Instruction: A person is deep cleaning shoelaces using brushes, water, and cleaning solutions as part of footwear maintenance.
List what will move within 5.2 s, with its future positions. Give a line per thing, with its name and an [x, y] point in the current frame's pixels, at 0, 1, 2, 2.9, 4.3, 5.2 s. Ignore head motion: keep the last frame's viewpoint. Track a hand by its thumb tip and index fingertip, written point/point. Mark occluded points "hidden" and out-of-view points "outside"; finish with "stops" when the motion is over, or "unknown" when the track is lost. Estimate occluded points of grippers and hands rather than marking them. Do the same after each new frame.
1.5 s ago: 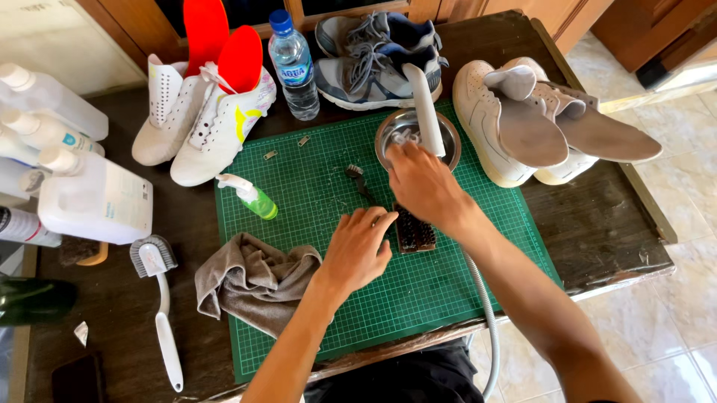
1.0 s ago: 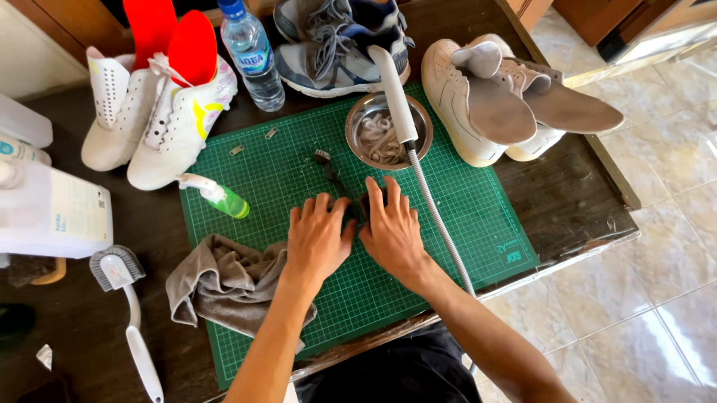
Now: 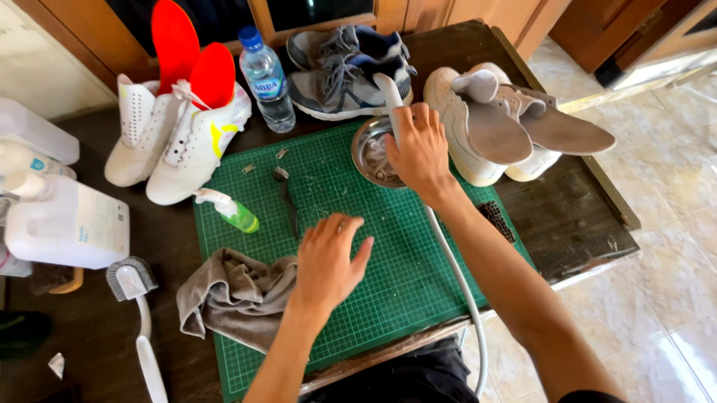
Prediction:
steel bowl: [384, 151] [389, 152] [328, 178] stops
white shoelace: [376, 159] [362, 160] [314, 187] [311, 199] [306, 153] [305, 186]
left hand: [369, 240]/[361, 224] [345, 264]/[342, 249] [299, 197]/[298, 195] [295, 234]/[296, 228] [311, 160]/[315, 147] [306, 144]/[315, 142]
right hand: [391, 138]/[399, 121] [394, 171]/[382, 166] [340, 190]/[319, 173] [329, 197]/[308, 188] [315, 173]/[316, 176] [313, 169]/[322, 170]

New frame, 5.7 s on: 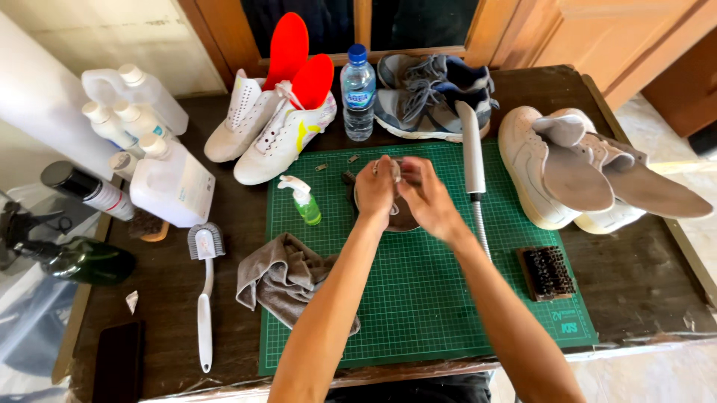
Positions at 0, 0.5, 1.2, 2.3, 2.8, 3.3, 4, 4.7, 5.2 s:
white shoelace: [394, 185] [402, 180] [393, 181] [395, 182] [398, 177] hidden hidden [399, 179] [378, 243]
left hand: [389, 159]/[397, 174] [396, 178]/[398, 167] [388, 173]/[393, 162] [388, 164]/[402, 174] [409, 169]/[411, 177] [403, 165]/[402, 166] [399, 157]/[405, 154] [386, 153]/[391, 150] [379, 254]/[381, 237]
right hand: [399, 187]/[399, 165] [402, 164]/[396, 166] [394, 181]/[395, 185] [392, 195]/[392, 178] [411, 172]/[403, 162] [405, 156]/[389, 160] [384, 167]/[377, 162] [406, 171]/[383, 156] [411, 239]/[395, 218]

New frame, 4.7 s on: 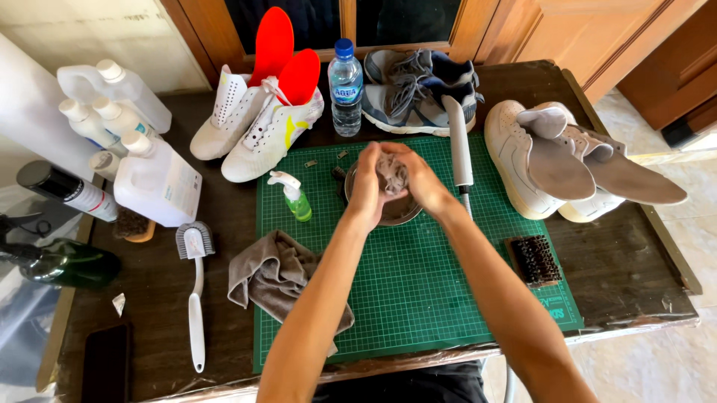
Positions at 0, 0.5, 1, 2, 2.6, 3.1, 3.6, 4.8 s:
steel bowl: [384, 191] [384, 191] [404, 177] [423, 163] stops
white shoelace: [391, 174] [372, 237] [393, 258] [403, 236] [401, 231] [407, 251] [414, 250] [402, 254]
left hand: [378, 148]/[382, 146] [374, 249]/[375, 232] [387, 268]/[390, 244] [382, 229]/[389, 219] [360, 226]/[359, 223] [393, 187]/[402, 181] [395, 198]/[393, 204] [325, 225]/[336, 242]
right hand: [398, 165]/[375, 151] [405, 232]/[389, 212] [420, 200]/[420, 212] [428, 228]/[422, 227] [458, 160]/[458, 157] [429, 186]/[428, 181] [429, 180]/[427, 177] [611, 89]/[595, 89]

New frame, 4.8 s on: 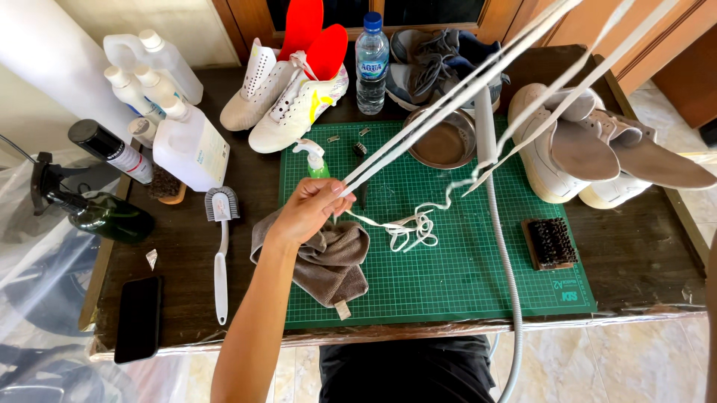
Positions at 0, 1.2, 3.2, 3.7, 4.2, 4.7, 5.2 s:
white shoelace: [414, 213] [421, 197] [457, 194] [462, 191] [466, 186] [474, 177] [452, 171]
left hand: [342, 186]/[351, 202] [359, 147]/[377, 156] [342, 180]/[357, 186] [323, 202]/[326, 215] [312, 209]/[310, 192] [491, 33]/[490, 89] [495, 32]/[485, 92]
right hand: [635, 47]/[619, 50] [469, 99]/[466, 107] unknown

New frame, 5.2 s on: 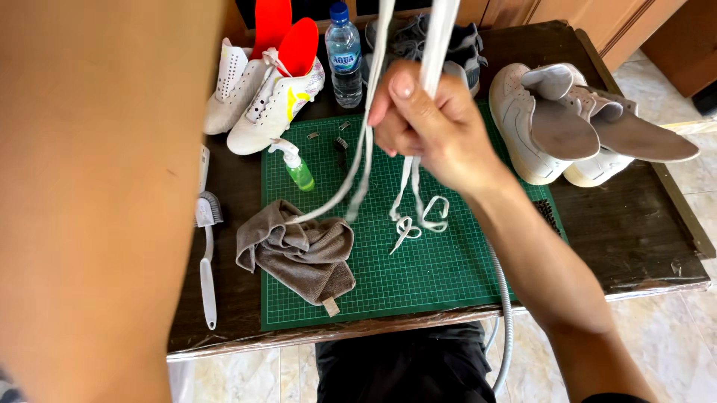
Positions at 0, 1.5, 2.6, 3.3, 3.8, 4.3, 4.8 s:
white shoelace: [410, 168] [383, 158] [384, 102] [391, 217] [397, 139] [395, 137] [407, 125]
left hand: [427, 19]/[431, 83] [400, 67]/[425, 90] [357, 66]/[360, 118] [402, 135]/[415, 149] [364, 136]/[374, 155] [358, 138]/[352, 159] [349, 130]/[333, 157]
right hand: [398, 87]/[373, 120] outside outside [407, 158]/[410, 153] [426, 131]/[435, 158] [440, 126]/[448, 147] [487, 97]/[480, 114]

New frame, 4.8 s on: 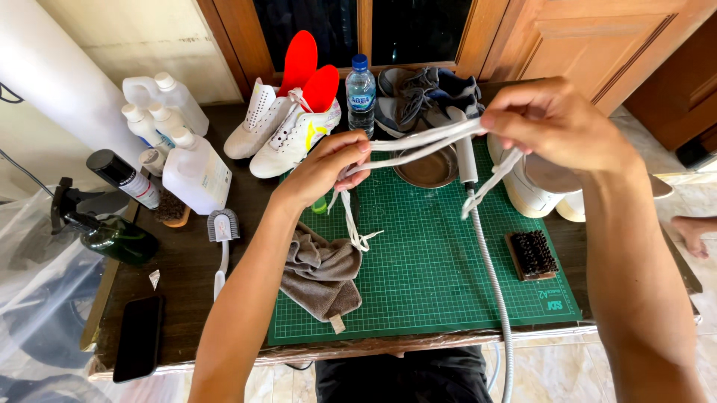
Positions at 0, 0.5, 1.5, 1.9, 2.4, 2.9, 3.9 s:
white shoelace: [420, 144] [418, 165] [422, 166] [410, 182] [398, 189] [361, 155] [400, 233]
left hand: [372, 147]/[358, 168] [368, 168]/[355, 190] [329, 183]/[317, 203] [325, 184]/[326, 199] [368, 144]/[357, 168] [298, 102]/[255, 124] [386, 228]/[385, 236]
right hand: [485, 125]/[480, 139] [479, 121]/[473, 141] [524, 115]/[533, 136] [494, 134]/[510, 157] [441, 183]/[456, 191] [448, 192]/[461, 208] [403, 236]/[397, 233]

